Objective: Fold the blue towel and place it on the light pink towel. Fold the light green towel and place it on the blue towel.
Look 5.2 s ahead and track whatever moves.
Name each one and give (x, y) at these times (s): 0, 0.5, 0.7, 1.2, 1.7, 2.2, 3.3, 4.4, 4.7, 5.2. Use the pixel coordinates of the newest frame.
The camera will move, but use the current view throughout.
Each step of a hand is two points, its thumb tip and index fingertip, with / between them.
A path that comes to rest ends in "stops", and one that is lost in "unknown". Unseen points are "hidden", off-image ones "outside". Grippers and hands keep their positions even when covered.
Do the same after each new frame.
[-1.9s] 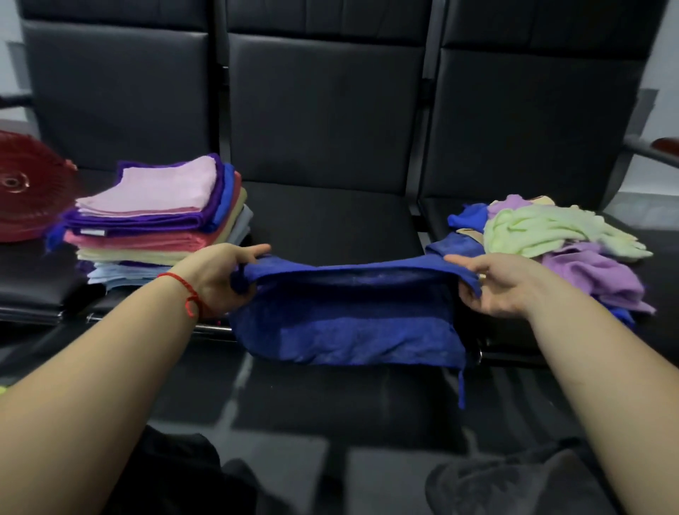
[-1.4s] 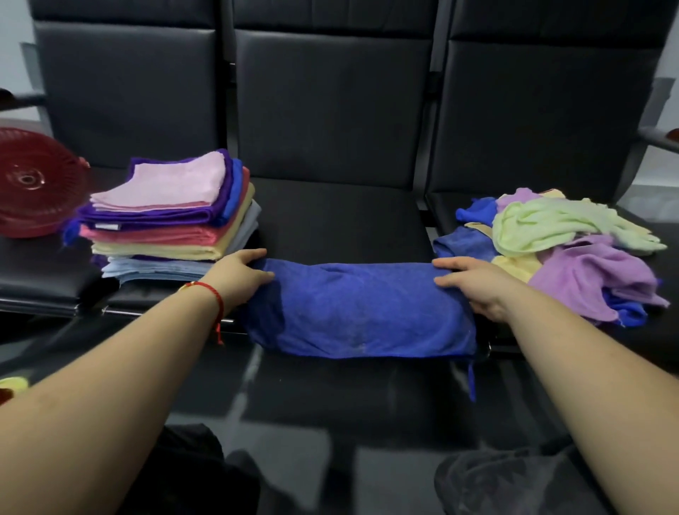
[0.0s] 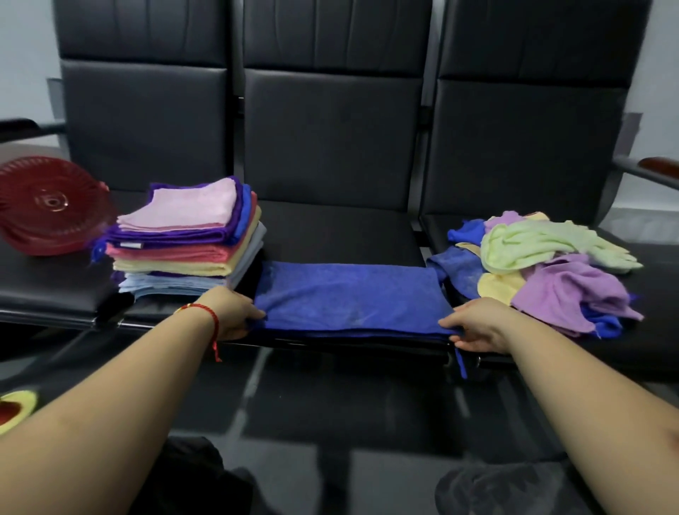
blue towel: (352, 298) (356, 298) (356, 302) (367, 303) (356, 313) (345, 323) (343, 285) (225, 232) (234, 226) (196, 209)
left hand: (264, 318)/(254, 310) (273, 328)/(266, 327) (266, 327)/(266, 327) (269, 307)/(272, 280) (272, 302)/(278, 277) (271, 268)/(271, 268) (258, 277)/(276, 238) (154, 182)/(173, 175) (183, 211)/(179, 193) (243, 176)/(230, 158)
right hand: (438, 327)/(443, 319) (435, 312)/(445, 311) (431, 304)/(435, 304) (432, 287)/(428, 288) (320, 244)/(325, 243) (268, 278)/(258, 287) (347, 256)/(320, 250) (180, 176)/(167, 173) (187, 215)/(196, 196) (255, 214)/(278, 184)

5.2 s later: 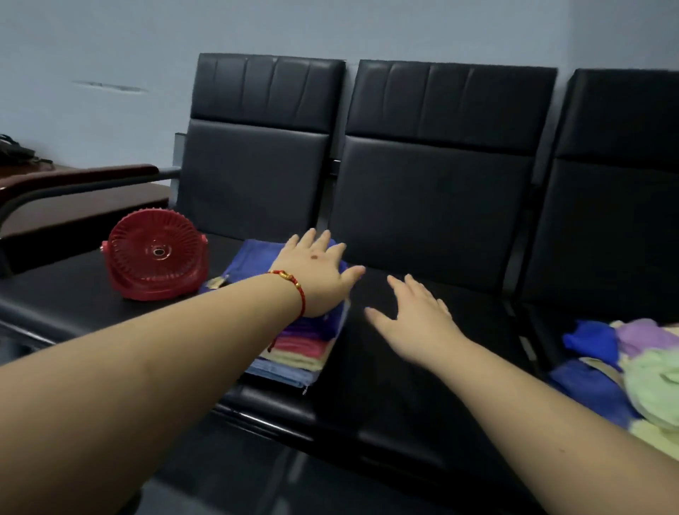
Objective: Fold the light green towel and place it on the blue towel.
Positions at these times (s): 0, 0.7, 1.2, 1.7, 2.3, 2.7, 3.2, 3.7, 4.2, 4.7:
light green striped towel: (655, 385) (655, 385) outside outside (663, 423) (492, 463) (486, 495) (409, 450) outside outside
left hand: (361, 264)/(344, 237) outside outside outside (671, 503)/(670, 498) (569, 418)/(571, 428) (488, 377)/(490, 380) (483, 431)/(462, 401) (453, 391)/(415, 342) outside/(506, 479)
right hand: (364, 305)/(389, 270) outside outside outside outside (545, 477)/(529, 431) outside outside (537, 441)/(526, 444) (543, 441)/(534, 447)

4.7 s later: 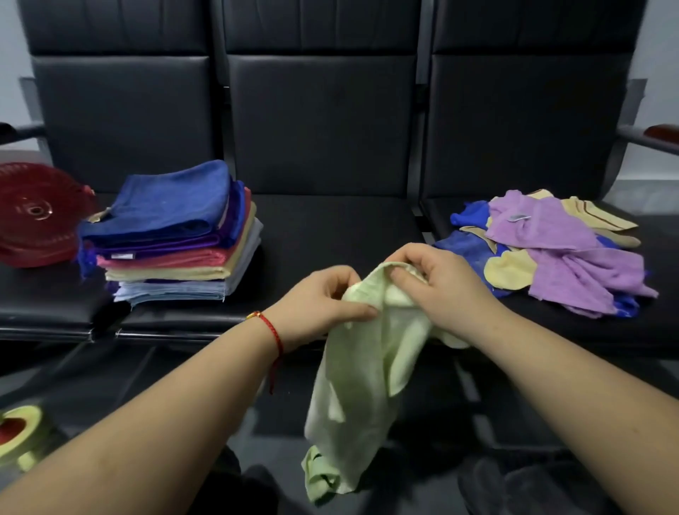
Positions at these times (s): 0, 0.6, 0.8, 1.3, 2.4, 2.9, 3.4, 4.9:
light green striped towel: (363, 372) (390, 380) (366, 371) (364, 367) (358, 345) (365, 345) (359, 335) (370, 344)
left hand: (380, 318)/(367, 302) (370, 341)/(376, 326) (353, 305)/(349, 306) (345, 261)/(357, 271) (344, 225)/(362, 251) (347, 264)/(359, 266) (290, 249)/(287, 242) (253, 267)/(250, 279)
right hand: (388, 268)/(380, 273) (395, 260)/(395, 272) (401, 270)/(418, 284) (374, 287)/(385, 302) (355, 313)/(343, 308) (400, 288)/(390, 281) (499, 243)/(481, 238) (488, 259)/(497, 280)

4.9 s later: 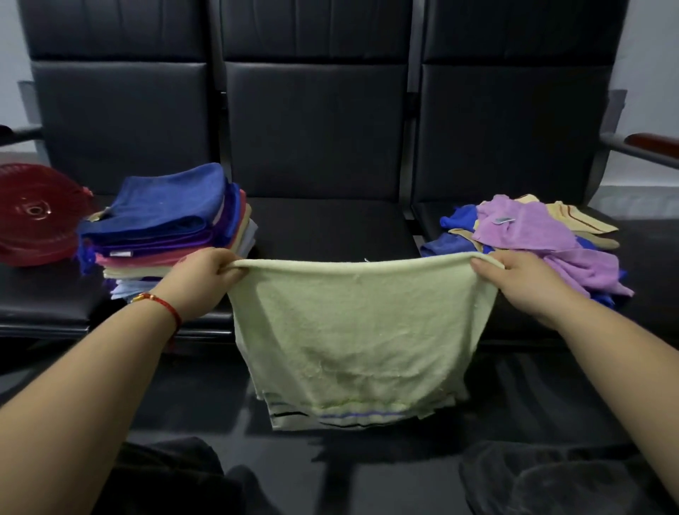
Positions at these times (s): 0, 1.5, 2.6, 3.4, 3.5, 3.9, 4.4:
light green striped towel: (359, 338) (350, 326) (347, 294) (340, 284) stops
left hand: (247, 265)/(244, 276) (322, 281)/(286, 262) (339, 251)/(315, 254) (249, 322)/(235, 347) (250, 327)/(240, 346) (252, 330)/(248, 329) (240, 291)/(241, 290)
right hand: (471, 258)/(480, 278) (376, 278)/(394, 251) (356, 249)/(371, 252) (414, 330)/(431, 329) (417, 333)/(431, 338) (441, 324)/(453, 325) (454, 283)/(458, 290)

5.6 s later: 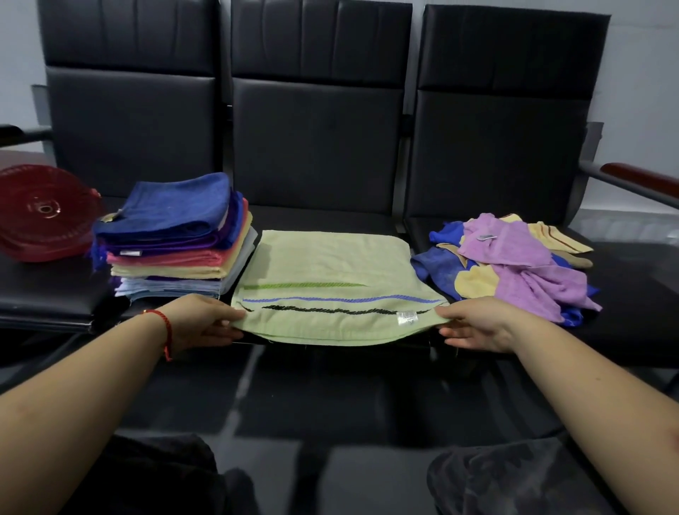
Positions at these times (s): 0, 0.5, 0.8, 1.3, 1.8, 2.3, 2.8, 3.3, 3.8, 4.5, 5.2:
light green striped towel: (335, 287) (341, 238) (337, 263) (338, 309) (344, 329) (348, 303) (346, 281) (346, 288) (336, 291) (334, 292) (331, 297)
left hand: (245, 316)/(248, 318) (195, 194)/(203, 187) (191, 157)/(202, 157) (248, 259)/(253, 245) (273, 245)/(270, 235) (263, 228)/(272, 221) (257, 211)/(257, 213) (261, 254)/(250, 259) (242, 319)/(241, 320) (250, 310)/(242, 317) (237, 321)/(236, 319)
right hand: (432, 314)/(434, 316) (507, 194)/(500, 197) (493, 163)/(496, 169) (439, 257)/(433, 243) (417, 252)/(417, 246) (407, 230)/(403, 223) (412, 228)/(407, 221) (445, 271)/(442, 261) (443, 317)/(435, 317) (441, 318)/(433, 321) (425, 313)/(429, 303)

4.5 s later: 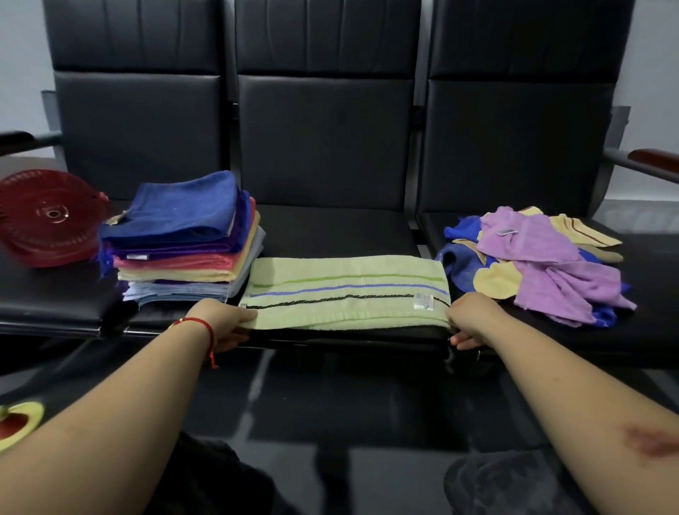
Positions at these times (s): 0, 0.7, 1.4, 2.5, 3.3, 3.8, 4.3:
blue towel: (177, 210) (177, 210) (177, 210) (177, 210) (177, 210) (177, 210) (177, 253)
light green striped towel: (346, 293) (343, 299) (318, 298) (322, 306) (186, 161) (189, 204) (185, 210)
left hand: (259, 314)/(251, 321) (247, 325)/(245, 324) (264, 321)/(262, 324) (275, 302)/(289, 274) (130, 150)/(148, 127) (153, 197)/(168, 230) (137, 241)/(151, 237)
right hand: (460, 319)/(451, 322) (443, 314)/(447, 304) (337, 206)/(333, 215) (354, 293)/(349, 261) (222, 148)/(228, 130) (213, 190)/(226, 215) (205, 203)/(217, 243)

